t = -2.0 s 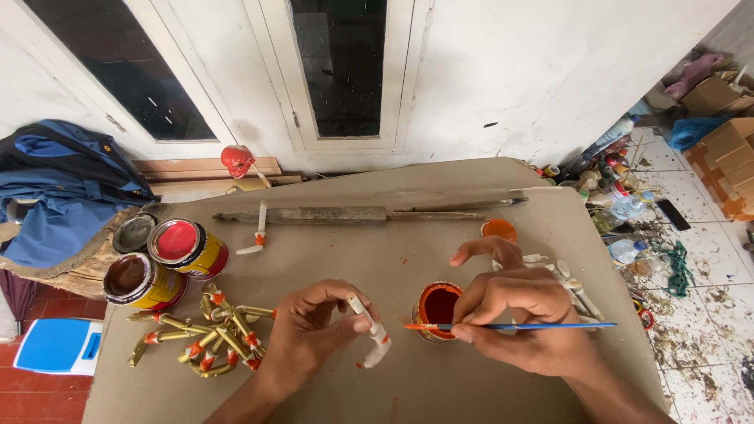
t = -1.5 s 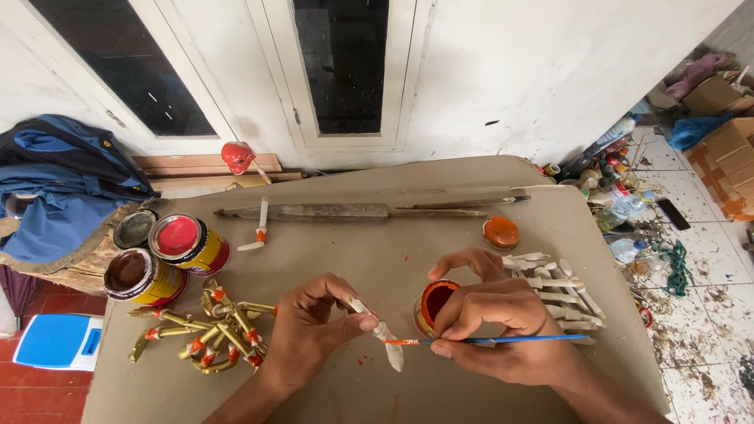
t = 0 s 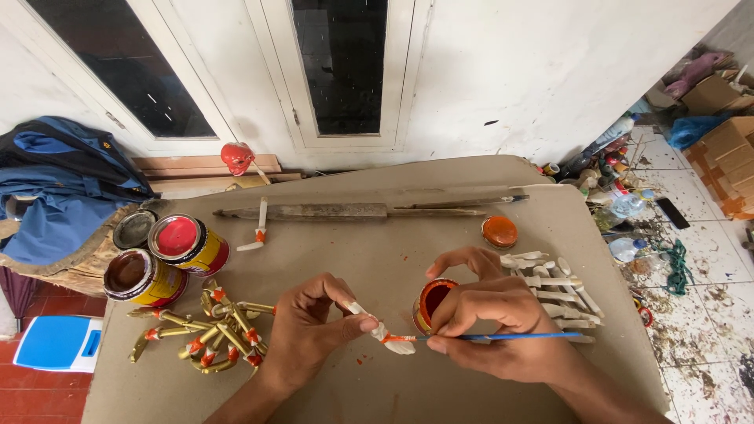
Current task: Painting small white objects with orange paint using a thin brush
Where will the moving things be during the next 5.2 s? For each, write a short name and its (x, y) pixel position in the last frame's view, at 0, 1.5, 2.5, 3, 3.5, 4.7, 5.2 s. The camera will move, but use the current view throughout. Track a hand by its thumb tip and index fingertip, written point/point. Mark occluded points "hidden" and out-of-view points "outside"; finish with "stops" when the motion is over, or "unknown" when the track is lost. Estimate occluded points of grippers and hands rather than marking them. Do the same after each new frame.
thin blue paintbrush: (483, 337) (491, 335) (493, 332) (497, 328) (501, 320) (499, 330) (497, 336)
left hand: (377, 323)/(349, 315) (377, 322)/(353, 314) (376, 322)/(359, 315) (371, 321)/(362, 310) (372, 320)/(363, 306) (375, 323)/(356, 314) (374, 322)/(355, 316)
right hand: (428, 342)/(461, 343) (436, 338)/(471, 339) (437, 333)/(469, 334) (444, 328)/(477, 332) (446, 323)/(475, 324) (446, 331)/(479, 331) (441, 341)/(470, 342)

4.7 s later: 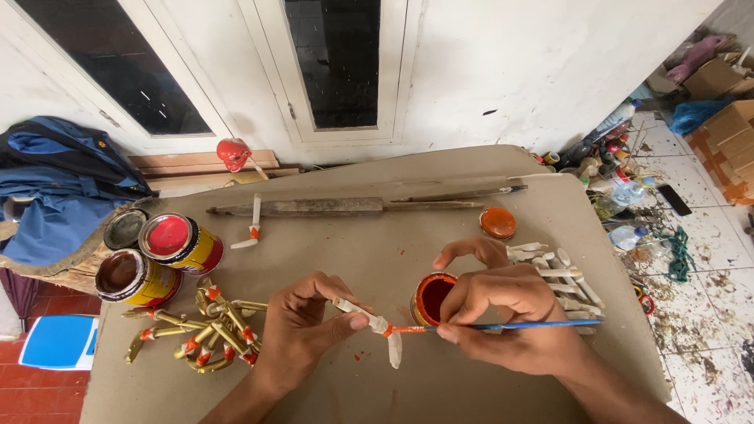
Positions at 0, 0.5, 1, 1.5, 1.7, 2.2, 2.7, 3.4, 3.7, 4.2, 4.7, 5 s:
thin blue paintbrush: (495, 326) (493, 333) (498, 322) (492, 335) (494, 339) (486, 342) (485, 338) (486, 332) (486, 331) (483, 332) (488, 329) (491, 326)
right hand: (440, 328)/(474, 328) (435, 338)/(465, 339) (437, 326)/(467, 326) (435, 340)/(469, 340) (433, 341)/(468, 342) (425, 344)/(457, 344) (426, 341)/(459, 341) (432, 346)/(452, 339) (432, 340)/(454, 336) (430, 344)/(453, 337) (434, 338)/(458, 334) (438, 339)/(461, 332)

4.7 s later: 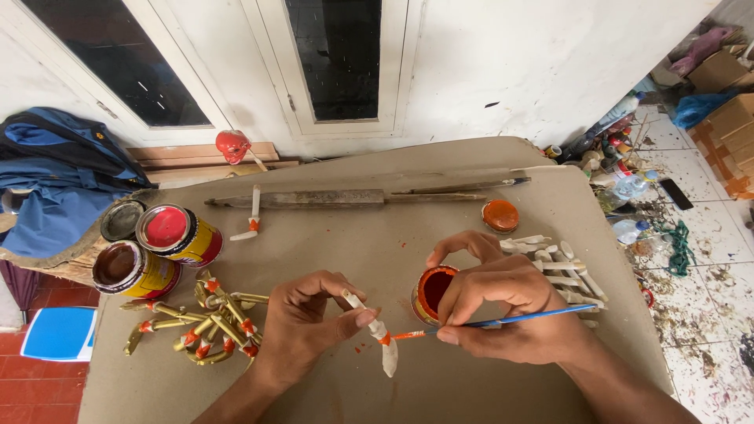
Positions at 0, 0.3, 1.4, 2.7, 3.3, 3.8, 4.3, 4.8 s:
thin blue paintbrush: (492, 323) (496, 320) (496, 318) (501, 321) (502, 316) (501, 324) (504, 320) (507, 305)
right hand: (437, 332)/(461, 328) (441, 333)/(465, 326) (441, 326)/(468, 322) (445, 330)/(472, 326) (444, 324)/(473, 320) (443, 332)/(468, 327) (445, 328)/(475, 324) (451, 308)/(476, 309)

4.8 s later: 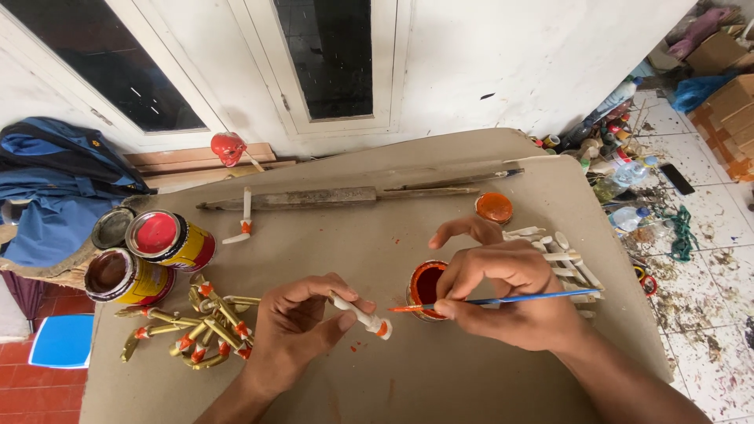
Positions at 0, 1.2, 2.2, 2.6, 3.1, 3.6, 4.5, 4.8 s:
thin blue paintbrush: (495, 300) (482, 326) (476, 343) (473, 346) stops
left hand: (357, 316)/(357, 300) (366, 309)/(340, 309) (356, 303)/(328, 313) (356, 305)/(326, 314) stops
right hand: (438, 305)/(464, 306) (422, 336)/(452, 330) (410, 317)/(447, 332) (407, 322)/(444, 335) (405, 324)/(445, 337) stops

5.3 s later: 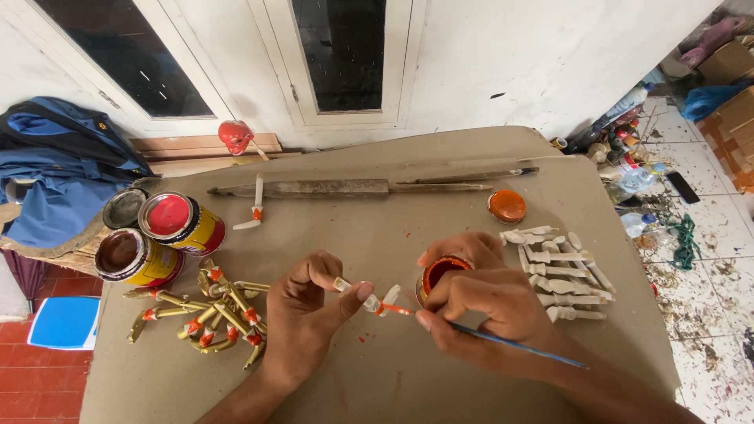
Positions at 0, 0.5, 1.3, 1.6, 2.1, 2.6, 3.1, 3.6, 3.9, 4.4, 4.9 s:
thin blue paintbrush: (485, 336) (487, 343) (492, 324) (492, 327) (498, 329) (497, 319) (499, 329) (522, 287) (513, 293) (532, 252) (482, 274)
left hand: (369, 290)/(328, 302) (369, 290)/(328, 302) (370, 292)/(329, 305) (370, 293)/(337, 303) (370, 293)/(340, 304) (371, 293)/(345, 302) (369, 295)/(358, 294) (362, 290)/(360, 281) (361, 285)/(357, 284) (365, 287)/(362, 268) (374, 296)/(365, 281)
right hand: (419, 315)/(455, 326) (417, 322)/(459, 334) (427, 301)/(473, 316) (428, 303)/(473, 316) (432, 311)/(478, 322) (431, 300)/(479, 312) (432, 310)/(476, 324) (462, 285)/(477, 274) (460, 299)/(462, 287) (491, 267)/(494, 265) (452, 281)/(459, 285)

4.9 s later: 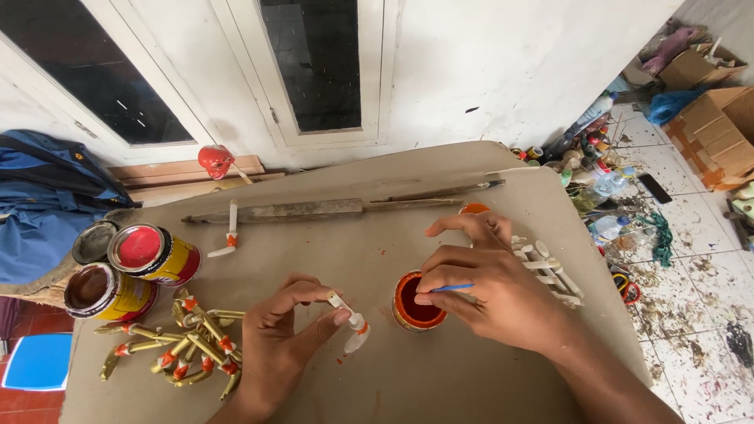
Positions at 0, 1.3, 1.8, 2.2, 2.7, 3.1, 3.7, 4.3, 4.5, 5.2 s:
small white carved puppet arm: (355, 320) (351, 321) (354, 331) stops
thin blue paintbrush: (448, 289) (483, 244) (467, 309) (459, 341) stops
right hand: (420, 297)/(427, 300) (459, 257)/(459, 256) (417, 333)/(430, 323) (402, 349)/(434, 344) stops

